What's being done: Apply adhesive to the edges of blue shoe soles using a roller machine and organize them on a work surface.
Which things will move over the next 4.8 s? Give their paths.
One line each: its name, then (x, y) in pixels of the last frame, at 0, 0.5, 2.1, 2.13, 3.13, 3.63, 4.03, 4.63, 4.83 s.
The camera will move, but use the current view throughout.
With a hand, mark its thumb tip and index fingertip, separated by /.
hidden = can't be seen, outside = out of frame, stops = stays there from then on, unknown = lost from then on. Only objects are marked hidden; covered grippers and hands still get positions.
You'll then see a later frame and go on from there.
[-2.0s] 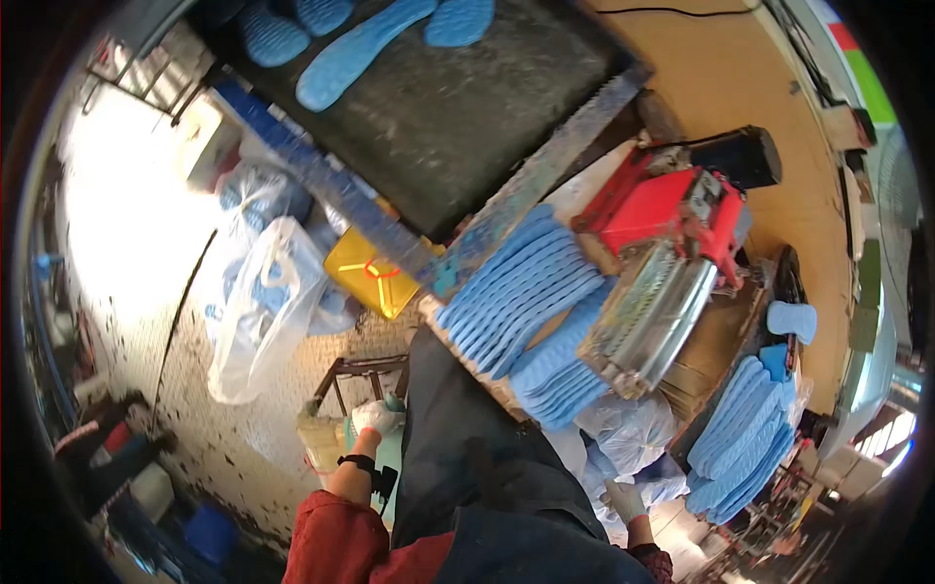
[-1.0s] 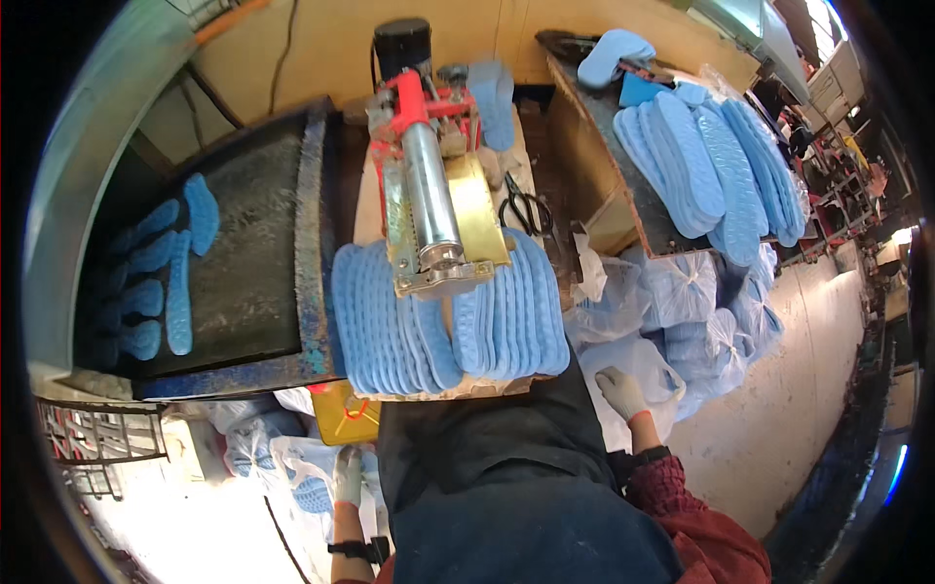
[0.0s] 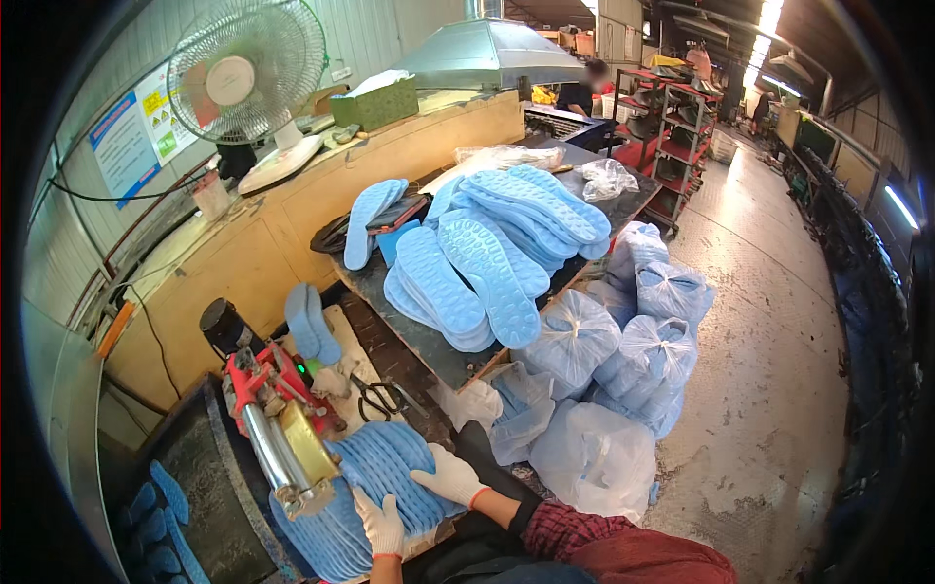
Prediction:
left hand: (392, 497)/(354, 487) (395, 502)/(359, 485) (272, 538)/(275, 532) (273, 536)/(275, 531) (275, 536)/(272, 531) (276, 538)/(277, 534) (254, 545)/(238, 532) unknown
right hand: (416, 473)/(429, 449) (419, 455)/(436, 427) (386, 561)/(379, 553) (389, 540)/(384, 531) (394, 463)/(392, 448) (390, 458)/(389, 438) stops

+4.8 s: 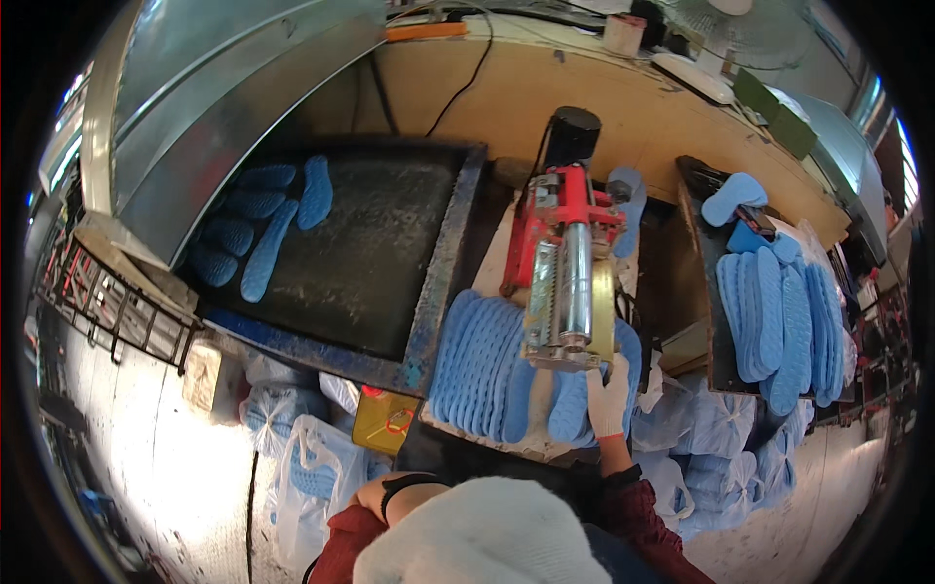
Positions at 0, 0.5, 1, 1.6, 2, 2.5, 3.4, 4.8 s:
blue shoe sole: hidden hidden hidden hidden hidden (631, 306) (608, 382) (575, 374)
left hand: outside outside outside (461, 444)/(563, 414) (403, 347)/(407, 332) (403, 320)/(415, 300) (414, 330)/(414, 302) (414, 340)/(402, 294)
right hand: (594, 368)/(611, 351) (592, 368)/(609, 352) (592, 371)/(608, 354) (601, 368)/(610, 356) (607, 370)/(616, 353) (654, 339)/(658, 314) (627, 371)/(618, 331) (584, 372)/(593, 362)

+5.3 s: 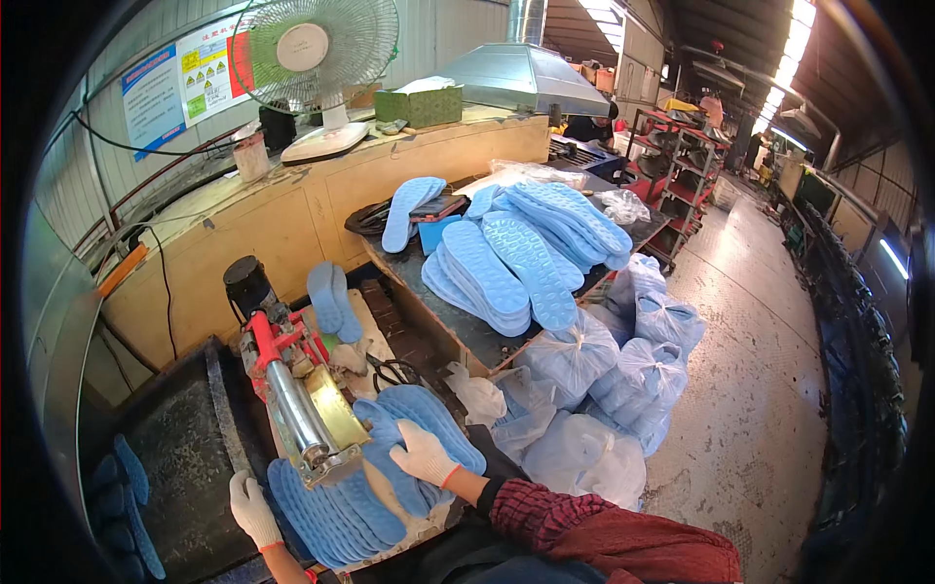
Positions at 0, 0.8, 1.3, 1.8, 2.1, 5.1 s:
blue shoe sole: (392, 457) (398, 479) (404, 475) (407, 479) (392, 468) (389, 467)
left hand: (247, 481)/(244, 472) (250, 460)/(246, 453) (248, 459)/(242, 449) (248, 460)/(242, 452) (240, 531)/(239, 515) unknown
right hand: (394, 444)/(397, 425) (410, 432)/(399, 413) (416, 424)/(413, 401) (418, 427)/(413, 402) (406, 442)/(407, 427) (404, 442)/(401, 426)

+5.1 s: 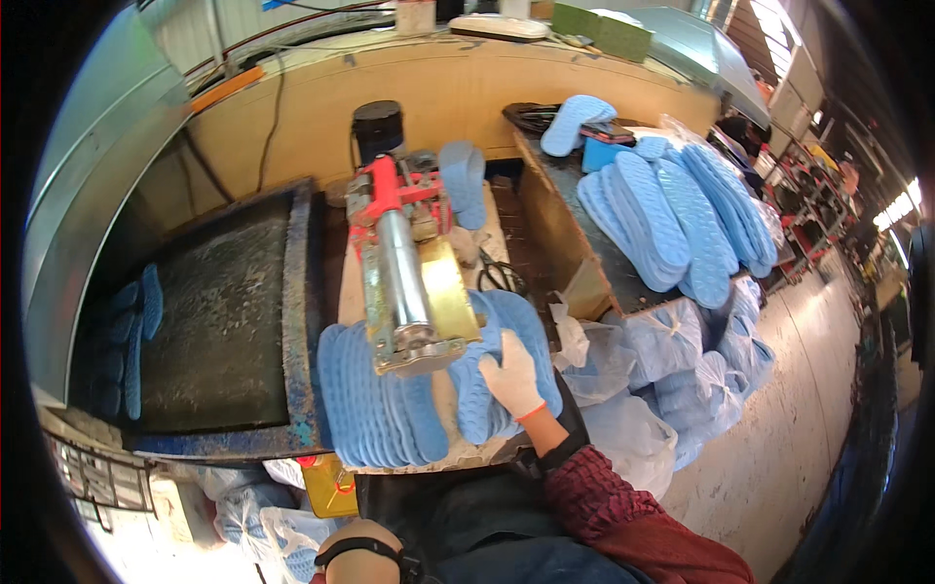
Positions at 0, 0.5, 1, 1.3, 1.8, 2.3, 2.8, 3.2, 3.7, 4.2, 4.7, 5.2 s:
blue shoe sole: (473, 378) (488, 380) (511, 338) (463, 264) (442, 289) (400, 375) (200, 369) (184, 385) (164, 387) stops
blue shoe sole: hidden hidden hidden hidden hidden hidden hidden (548, 276) (435, 264) (398, 284) (349, 402) (195, 332)
right hand: (488, 354)/(491, 336) (495, 351)/(498, 332) (520, 334)/(515, 311) (501, 280)/(476, 255) (499, 352)/(494, 353) (435, 375)/(442, 345) (449, 373)/(454, 351) (567, 285)/(551, 269) (453, 228)/(456, 221) (480, 358)/(481, 342) stops

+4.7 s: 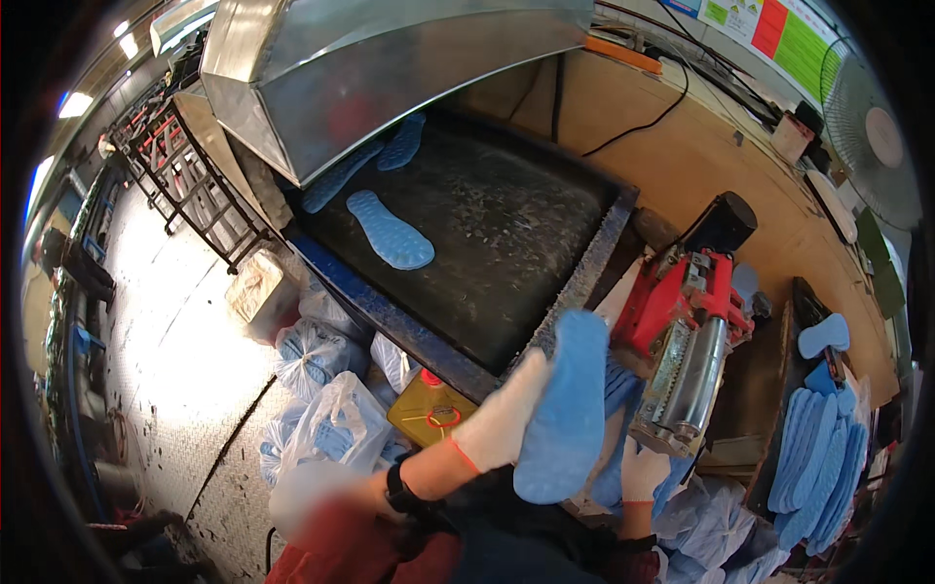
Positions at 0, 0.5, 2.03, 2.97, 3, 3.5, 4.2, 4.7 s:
blue shoe sole: (567, 409) (436, 205) (402, 190) stops
blue shoe sole: hidden hidden (668, 367) (486, 194) (482, 186) (455, 177) stops
blue shoe sole: hidden hidden hidden hidden hidden hidden (724, 417) (717, 391)
left hand: (544, 366)/(576, 360) (412, 187)/(406, 186) (660, 338)/(665, 299) (473, 168)/(462, 162) (469, 169)/(451, 155) (438, 125)/(427, 144) (412, 354)/(430, 332) (539, 380)/(559, 359)
right hand: (631, 435)/(648, 425) (636, 437)/(654, 428) (725, 413)/(735, 392) (580, 427)/(625, 408) (579, 429)/(623, 411) (591, 436)/(620, 416) (749, 421)/(736, 413) (744, 368)/(736, 376)

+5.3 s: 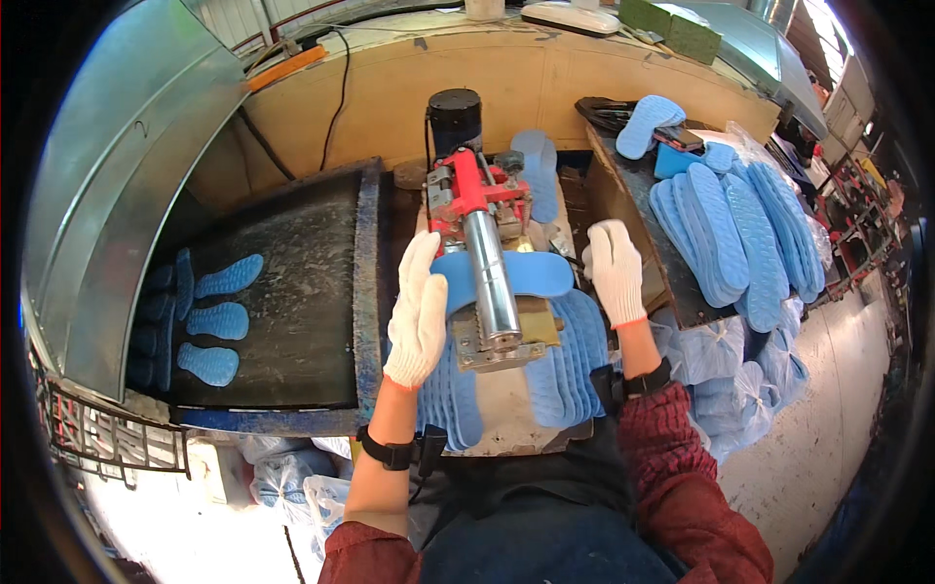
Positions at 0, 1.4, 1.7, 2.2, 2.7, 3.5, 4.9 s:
blue shoe sole: (498, 277) (237, 246) (223, 249) stops
blue shoe sole: hidden hidden hidden (576, 277) (512, 275) (443, 376) (266, 368)
left hand: (436, 284)/(428, 240) (237, 245)/(198, 240) (219, 273)/(221, 245) (328, 404)/(329, 374) (403, 318)/(399, 269) (419, 345)/(436, 328) (343, 367)/(315, 331)
right hand: (586, 242)/(587, 238) (559, 372)/(564, 356) (558, 372)/(561, 361) (590, 305)/(585, 277) (587, 263)/(570, 240) (529, 357)/(523, 351) (578, 232)/(558, 224)

